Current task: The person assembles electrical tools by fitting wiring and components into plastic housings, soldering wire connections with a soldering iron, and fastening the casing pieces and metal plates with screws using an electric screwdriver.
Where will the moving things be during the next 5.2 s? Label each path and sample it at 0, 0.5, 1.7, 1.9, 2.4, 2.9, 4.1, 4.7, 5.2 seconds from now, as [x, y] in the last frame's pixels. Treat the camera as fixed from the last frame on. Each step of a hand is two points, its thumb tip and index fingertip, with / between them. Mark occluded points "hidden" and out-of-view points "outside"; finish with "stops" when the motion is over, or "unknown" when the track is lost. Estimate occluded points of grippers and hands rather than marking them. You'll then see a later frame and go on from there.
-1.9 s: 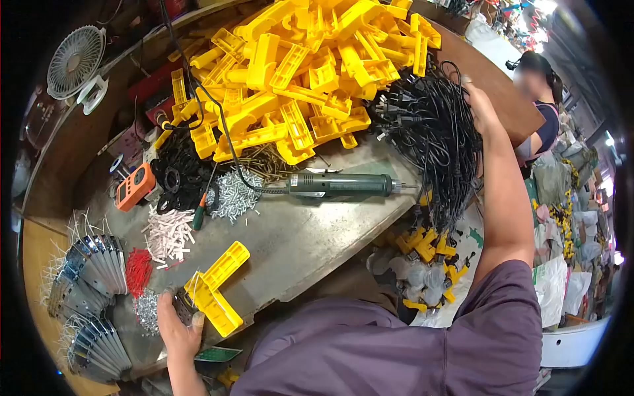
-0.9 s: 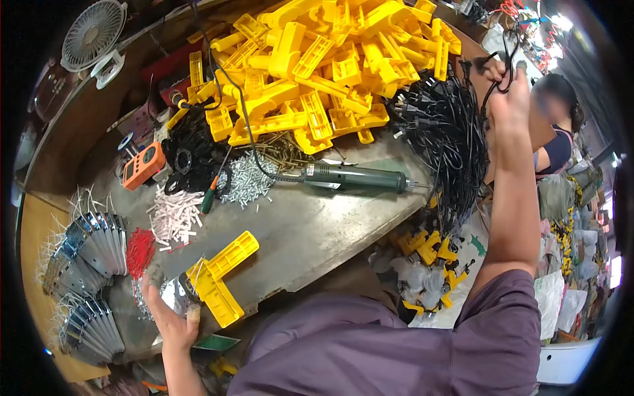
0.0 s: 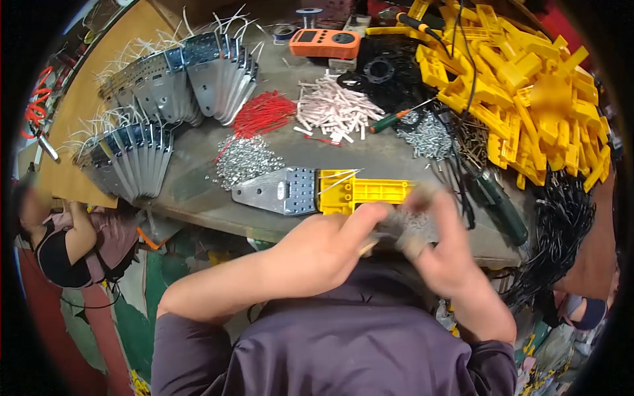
black power cord: [451, 178] [462, 190] [462, 198] [463, 200] [463, 202] [462, 201] [463, 202] [463, 202] [460, 198]
white insulating sleeve: hidden hidden [365, 214] [368, 225] [362, 224] [376, 233] hidden hidden [433, 243]
left hand: [358, 245]/[376, 214] [349, 139]/[363, 125] [369, 227]/[350, 188] [371, 235]/[352, 193] [374, 239]/[351, 197] [371, 244]/[353, 208] [343, 208]/[342, 169] [360, 226]/[364, 196] [306, 134]/[312, 113]
right hand: [402, 233]/[412, 192] [400, 240]/[387, 221] [408, 236]/[409, 228] [400, 243]/[399, 234] [403, 243]/[413, 236] [386, 253]/[396, 239] [398, 225]/[393, 236] [399, 226]/[395, 240] [434, 220]/[421, 247]

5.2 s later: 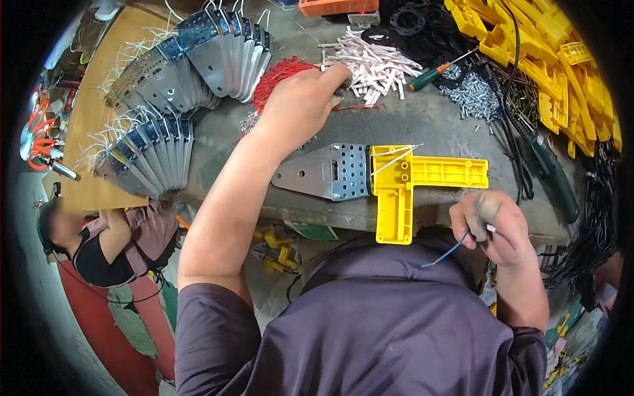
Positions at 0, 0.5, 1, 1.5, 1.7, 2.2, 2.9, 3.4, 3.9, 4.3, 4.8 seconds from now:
black power cord: [521, 173] [524, 173] [525, 174] [525, 175] [525, 176] [526, 179] [528, 170] [532, 179] [526, 160] [515, 154] [513, 170]
white insulating sleeve: [490, 229] hidden hidden hidden hidden hidden hidden hidden hidden [500, 198] [465, 194]
white insulating sleeve: hidden [387, 151] [398, 168] [405, 185] [420, 200] hidden hidden hidden hidden hidden hidden
indicator light with red wires: [356, 107] [356, 107] [356, 107] [356, 107] [356, 107] [356, 107] [410, 139] [454, 172] [437, 158] [410, 159] [378, 162]
left hand: [334, 99]/[337, 74] [394, 169]/[377, 124] [403, 184]/[377, 133] [412, 202]/[390, 151] [416, 210]/[406, 165] [372, 225]/[379, 214] [384, 137]/[364, 89] [421, 188]/[407, 139] [414, 183]/[386, 124] [380, 167]/[368, 124] [385, 180]/[381, 126]
right hand: [493, 200]/[477, 231] [456, 208]/[458, 197] [450, 207]/[455, 201] [448, 209]/[448, 202] [437, 217]/[436, 201] [429, 225]/[425, 215] [475, 180]/[464, 162] [472, 174]/[464, 156] [482, 189]/[487, 146] [516, 171]/[500, 150] [432, 191]/[435, 158]

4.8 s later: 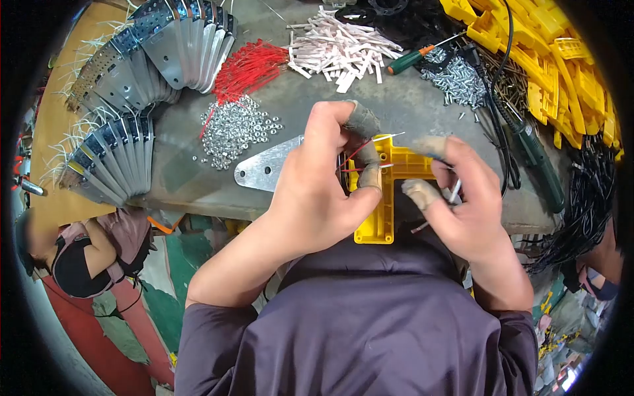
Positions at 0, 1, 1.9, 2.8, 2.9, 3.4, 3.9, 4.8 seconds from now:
black power cord: [509, 166] [492, 156] [494, 161] [499, 162] [501, 161] [504, 162] [504, 155] [492, 155]
white insulating sleeve: [455, 191] hidden hidden hidden hidden hidden [424, 216] [422, 232]
indicator light with red wires: [355, 155] [333, 146] hidden [347, 153] [346, 154] [338, 162] hidden hidden
left hand: [364, 176]/[358, 115] [368, 174]/[346, 109] [370, 192]/[368, 148] [360, 177]/[359, 104] [359, 172]/[373, 124] [361, 172]/[348, 83] [363, 142]/[367, 87] [366, 142]/[357, 97]
right hand: [417, 187]/[421, 151] [396, 176]/[399, 155] [396, 170]/[403, 161] [399, 184]/[397, 162] [401, 187]/[400, 158] [414, 181]/[402, 158] [419, 157]/[411, 142] [409, 261]/[409, 245]

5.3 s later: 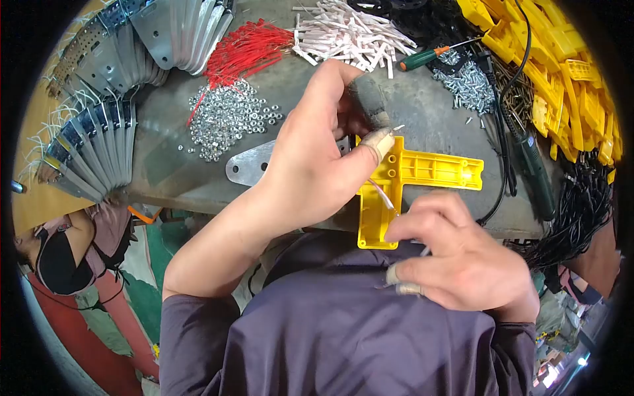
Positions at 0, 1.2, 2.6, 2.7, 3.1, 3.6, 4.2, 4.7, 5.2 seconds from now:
black power cord: [507, 174] [503, 166] [520, 174] [524, 175] [504, 185] [519, 159] stops
white insulating sleeve: [426, 251] hidden hidden hidden [445, 148] [455, 145] stops
indicator light with red wires: hidden hidden [370, 157] [372, 151] [369, 141] [347, 151] stops
soldering iron: hidden hidden hidden hidden hidden hidden [560, 50] [532, 173] [529, 174]
solder wire: hidden hidden hidden hidden hidden hidden [237, 63] [253, 48] [257, 45]
left hand: [384, 142]/[370, 94] [381, 159]/[370, 106] [388, 166]/[389, 115] [388, 164]/[392, 118] [381, 147]/[383, 115] [333, 14]/[356, 5] [304, 127]/[314, 108] [320, 128]/[325, 103] [326, 128]/[329, 108]
right hand: [409, 290]/[408, 270] [414, 161]/[418, 145] [419, 185]/[420, 149] [428, 186]/[435, 145] [490, 192]/[509, 145] [470, 47]/[461, 16] [583, 69]/[577, 62] [583, 207]/[584, 194] [575, 206]/[583, 194]

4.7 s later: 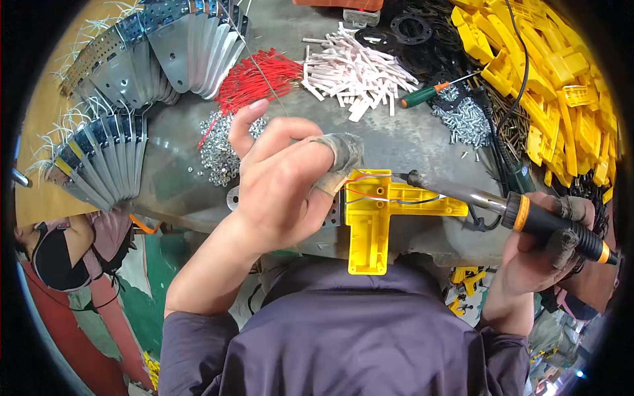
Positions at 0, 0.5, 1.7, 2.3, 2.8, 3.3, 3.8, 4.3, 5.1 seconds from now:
black power cord: [492, 183] [492, 183] [492, 183] [492, 183] [492, 183] [515, 205] stops
white insulating sleeve: [448, 183] [448, 183] [448, 183] [448, 183] [449, 185] [412, 185] [413, 186] [413, 192] [410, 184]
white insulating sleeve: [451, 194] [451, 194] [451, 194] [451, 194] [451, 194] [457, 197] [463, 199] [456, 206] [461, 198]
soldering iron: [515, 211] [512, 213] [515, 245] [517, 11] outside hidden hidden hidden hidden
solder wire: [266, 81] [269, 79] [275, 84] [309, 35] [306, 24] hidden hidden hidden hidden
left hand: [325, 166]/[331, 148] [330, 166]/[335, 154] [343, 192]/[366, 187] [357, 84]/[392, 49] [457, 173]/[453, 151] [400, 200]/[421, 149] [365, 190]/[373, 140] [370, 195]/[373, 149] [364, 194]/[365, 153]
right hand: [563, 239]/[570, 223] [555, 239]/[568, 225] [561, 279]/[554, 245] [543, 29]/[532, 17] [442, 1]/outside [441, 198]/[444, 177] [439, 195]/[441, 181] [430, 199]/[427, 186] [423, 196]/[413, 182]

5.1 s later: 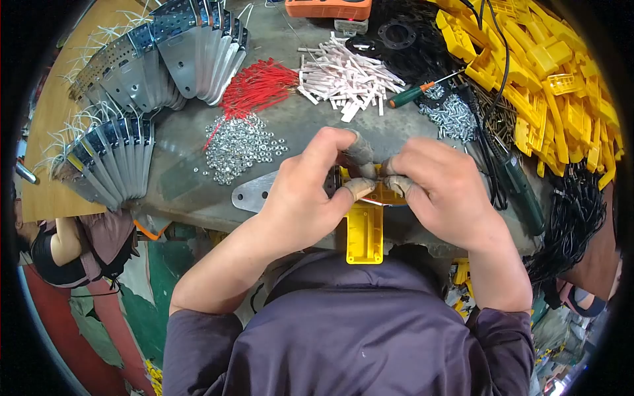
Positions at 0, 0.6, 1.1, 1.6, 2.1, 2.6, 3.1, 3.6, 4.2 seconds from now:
white insulating sleeve: [398, 175] [395, 170] [388, 175] [388, 171] [387, 167] [384, 166] [391, 165] [399, 164] [389, 176]
white insulating sleeve: [446, 184] [449, 178] hidden hidden hidden hidden [439, 184] [414, 196] [390, 208]
left hand: [355, 185]/[354, 147] [357, 183]/[348, 155] [360, 184]/[352, 156] [356, 182]/[348, 155] [362, 179]/[350, 145] [361, 179]/[350, 140] [377, 181]/[364, 138] [376, 198]/[370, 173] [350, 207]/[375, 166]
right hand: [410, 184]/[398, 170] [420, 176]/[412, 165] [416, 177]/[408, 164] [426, 172]/[415, 156] [411, 167]/[405, 158] [417, 164]/[406, 148] [426, 149]/[409, 127] [431, 189]/[425, 174] [423, 209]/[412, 195]

